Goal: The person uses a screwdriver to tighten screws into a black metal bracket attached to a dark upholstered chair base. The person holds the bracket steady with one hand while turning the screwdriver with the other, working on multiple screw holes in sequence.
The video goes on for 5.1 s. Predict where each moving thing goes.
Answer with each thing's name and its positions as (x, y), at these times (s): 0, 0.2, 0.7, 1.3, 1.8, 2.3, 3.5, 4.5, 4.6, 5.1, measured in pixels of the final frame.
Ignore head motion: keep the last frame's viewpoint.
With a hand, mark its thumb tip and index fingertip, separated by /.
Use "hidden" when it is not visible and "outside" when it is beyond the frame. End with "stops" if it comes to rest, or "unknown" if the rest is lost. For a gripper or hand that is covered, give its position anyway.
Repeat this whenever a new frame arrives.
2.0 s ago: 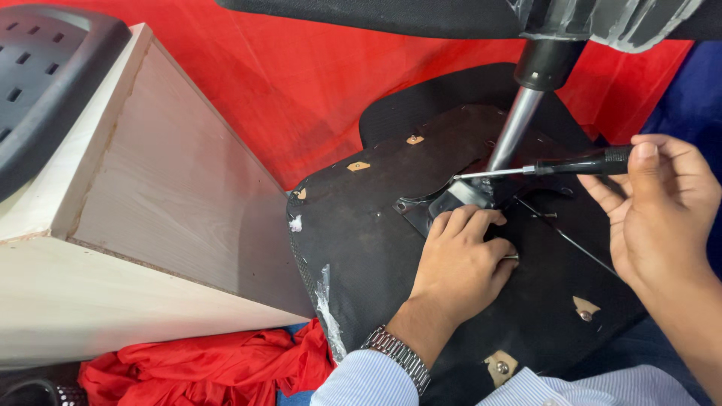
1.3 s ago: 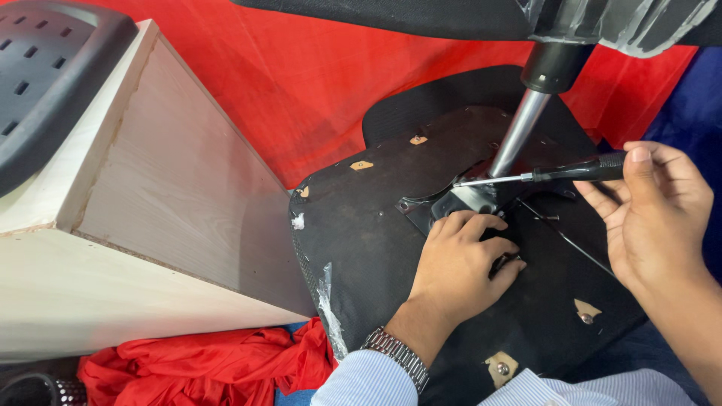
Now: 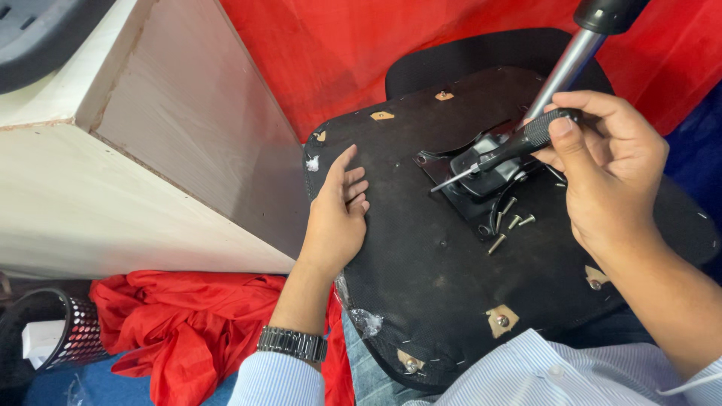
black-handled screwdriver: (513, 148) (510, 145) (470, 113) (464, 51) (465, 54) (451, 46) (458, 49) stops
left hand: (358, 205)/(353, 150) (366, 200)/(360, 145) (415, 150)/(399, 136) (449, 167)/(425, 154) (448, 167)/(425, 155) stops
right hand: (552, 115)/(551, 106) (549, 113)/(553, 93) (474, 117)/(484, 54) (466, 39)/outside (467, 46)/outside (446, 31)/outside (463, 35)/outside (464, 14)/outside (465, 12)/outside (467, 10)/outside

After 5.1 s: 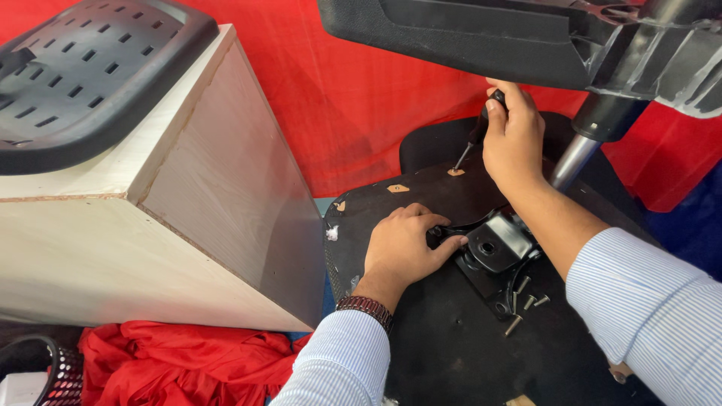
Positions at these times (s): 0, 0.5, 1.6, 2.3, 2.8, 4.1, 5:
right hand: (490, 99)/(488, 76) (493, 95)/(489, 73) (499, 99)/(490, 86) (483, 106)/(481, 93) (478, 111)/(476, 97) (481, 120)/(479, 99) (496, 108)/(488, 90)

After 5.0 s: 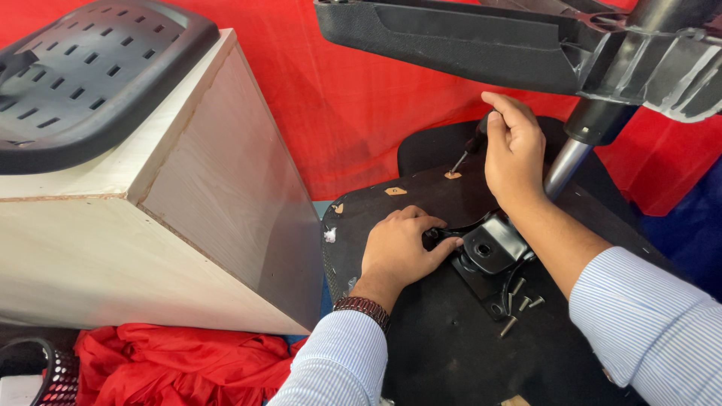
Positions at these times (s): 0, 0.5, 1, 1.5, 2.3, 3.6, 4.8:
black-handled screwdriver: (474, 142) (472, 141) (472, 142) (470, 143) (471, 140) (473, 140) (478, 178)
right hand: (491, 110)/(483, 93) (486, 113)/(480, 95) (476, 115)/(480, 95) (475, 117)/(474, 103) (483, 118)/(479, 95) (487, 119)/(485, 96) (495, 178)/(495, 166)

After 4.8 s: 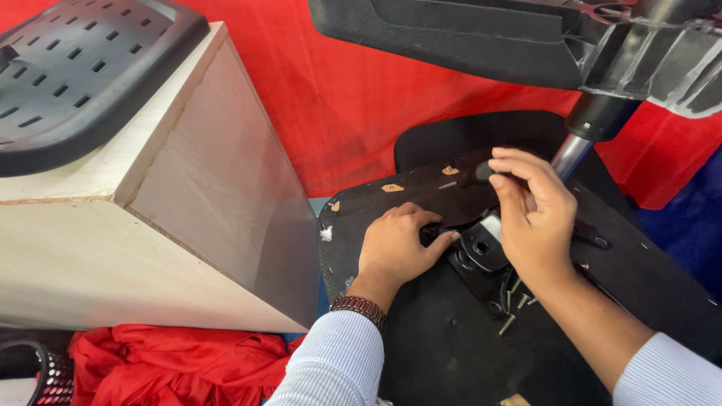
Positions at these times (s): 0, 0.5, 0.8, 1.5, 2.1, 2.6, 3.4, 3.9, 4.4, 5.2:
black-handled screwdriver: (478, 176) (444, 222) (418, 159) (429, 148) (439, 145) (443, 148) (460, 148) (477, 134) stops
left hand: (455, 238)/(436, 223) (452, 224)/(457, 192) (438, 163)/(429, 154) (444, 155)/(438, 146) (457, 153)/(444, 150) (461, 157)/(444, 153) (463, 161)/(446, 150) (460, 202)/(444, 202) (471, 228)/(448, 223) (469, 229)/(448, 226)
right hand: (495, 176)/(495, 163) (440, 235)/(447, 210) (505, 236)/(504, 217) (495, 274)/(487, 257) (494, 273)/(485, 259) (494, 273)/(485, 260) (451, 166)/(459, 129) (482, 123)/(490, 100) (485, 113)/(492, 93) (489, 115)/(493, 82)

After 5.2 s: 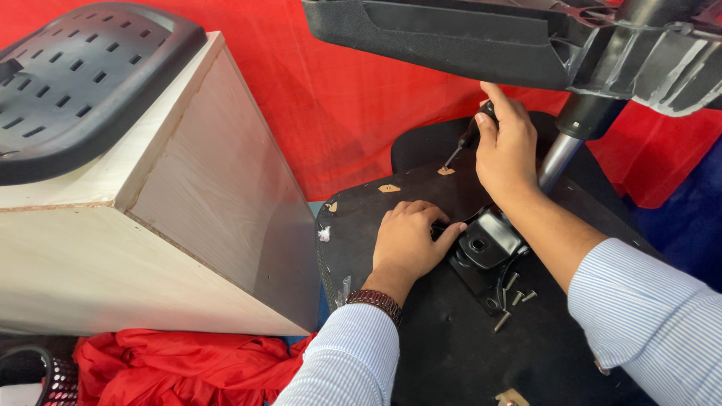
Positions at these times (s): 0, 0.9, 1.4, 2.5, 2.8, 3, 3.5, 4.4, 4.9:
right hand: (480, 115)/(484, 83) (484, 111)/(490, 79) (483, 114)/(487, 84) (477, 107)/(476, 81) (467, 111)/(470, 93) (477, 102)/(475, 79) (476, 103)/(476, 82) stops

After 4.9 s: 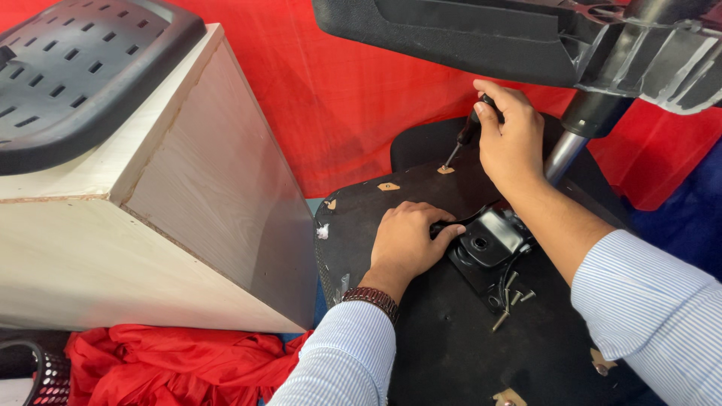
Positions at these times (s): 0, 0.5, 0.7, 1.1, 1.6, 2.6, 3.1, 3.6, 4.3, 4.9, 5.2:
right hand: (477, 103)/(476, 83) (473, 98)/(474, 71) (469, 100)/(468, 79) (475, 101)/(472, 75) (471, 104)/(472, 81) (463, 105)/(466, 86) (468, 109)/(474, 87) (469, 108)/(470, 91) (479, 108)/(472, 86) (469, 112)/(470, 93) (478, 109)/(474, 82)

